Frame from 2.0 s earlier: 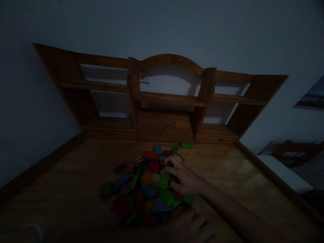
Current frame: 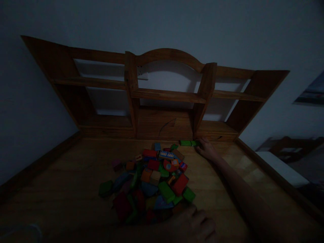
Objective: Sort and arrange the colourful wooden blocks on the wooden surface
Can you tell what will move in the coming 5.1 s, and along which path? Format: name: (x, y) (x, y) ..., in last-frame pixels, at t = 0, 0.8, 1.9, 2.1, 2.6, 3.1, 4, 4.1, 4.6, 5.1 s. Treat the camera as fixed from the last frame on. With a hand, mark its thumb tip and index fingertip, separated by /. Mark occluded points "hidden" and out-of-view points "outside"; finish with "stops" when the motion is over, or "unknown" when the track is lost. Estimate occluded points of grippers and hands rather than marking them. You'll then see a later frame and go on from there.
long green block: (167, 192) (167, 192) (167, 192) (167, 192) (166, 191) (179, 162) (185, 141) (185, 141) (181, 142) (182, 142)
right hand: (198, 147)/(195, 142) (197, 147)/(195, 141) (168, 174)/(165, 164) (165, 192)/(168, 181) (162, 217)/(164, 185) (173, 172)/(175, 152) (191, 144)/(186, 138) (192, 145)/(186, 137) (185, 147)/(183, 139) (189, 147)/(185, 140)

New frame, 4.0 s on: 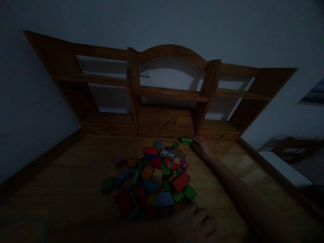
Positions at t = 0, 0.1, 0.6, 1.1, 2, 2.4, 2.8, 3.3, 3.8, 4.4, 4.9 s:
left hand: (215, 240)/(210, 233) (215, 240)/(210, 233) (214, 239)/(209, 232) (214, 240)/(210, 232) (214, 240)/(209, 232) (215, 242)/(210, 233) outside/(210, 232) outside/(209, 234) (211, 240)/(212, 234) (208, 238)/(207, 234) (211, 239)/(210, 234)
right hand: (192, 143)/(187, 136) (193, 143)/(187, 136) (187, 145)/(185, 137) (191, 145)/(186, 139) (189, 145)/(187, 137) (188, 143)/(190, 137) (189, 143)/(191, 138) (190, 142)/(191, 137) (148, 157)/(146, 143) (147, 161)/(145, 151) (147, 157)/(145, 151)

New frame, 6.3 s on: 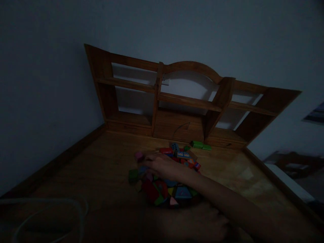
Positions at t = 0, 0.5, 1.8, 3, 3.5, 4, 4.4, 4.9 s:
blue wedge block: (143, 169) (200, 146) (200, 154) stops
red rectangular block: (196, 180) (196, 180) (196, 180) (196, 180) (197, 179) (210, 170) (204, 162) (203, 161)
right hand: (148, 167)/(139, 164) (202, 150)/(201, 144) (202, 156)/(198, 152) (204, 157)/(198, 150) (196, 185)/(198, 166) (204, 171)/(209, 168) (201, 163)/(207, 163) (203, 158)/(207, 160)

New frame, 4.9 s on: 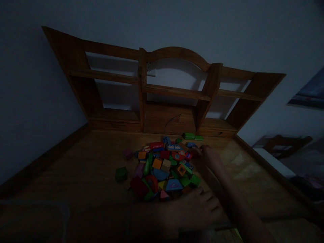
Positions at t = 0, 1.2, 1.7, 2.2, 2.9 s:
right hand: (195, 149)/(198, 151) (195, 156)/(192, 150) stops

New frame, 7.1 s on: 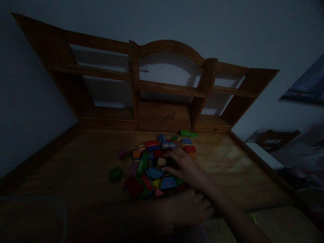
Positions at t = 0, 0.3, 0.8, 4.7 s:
tan wooden cube: (161, 163) (163, 164) (200, 156) (196, 168)
red clock block: (172, 154) (172, 154) (172, 154) (201, 182)
left hand: (208, 211)/(212, 207) (207, 211)/(212, 206) (208, 210)/(210, 208) outside/(206, 236)
right hand: (165, 168)/(164, 157) (164, 171)/(163, 162) (200, 162)/(200, 153) (204, 188)/(201, 177)

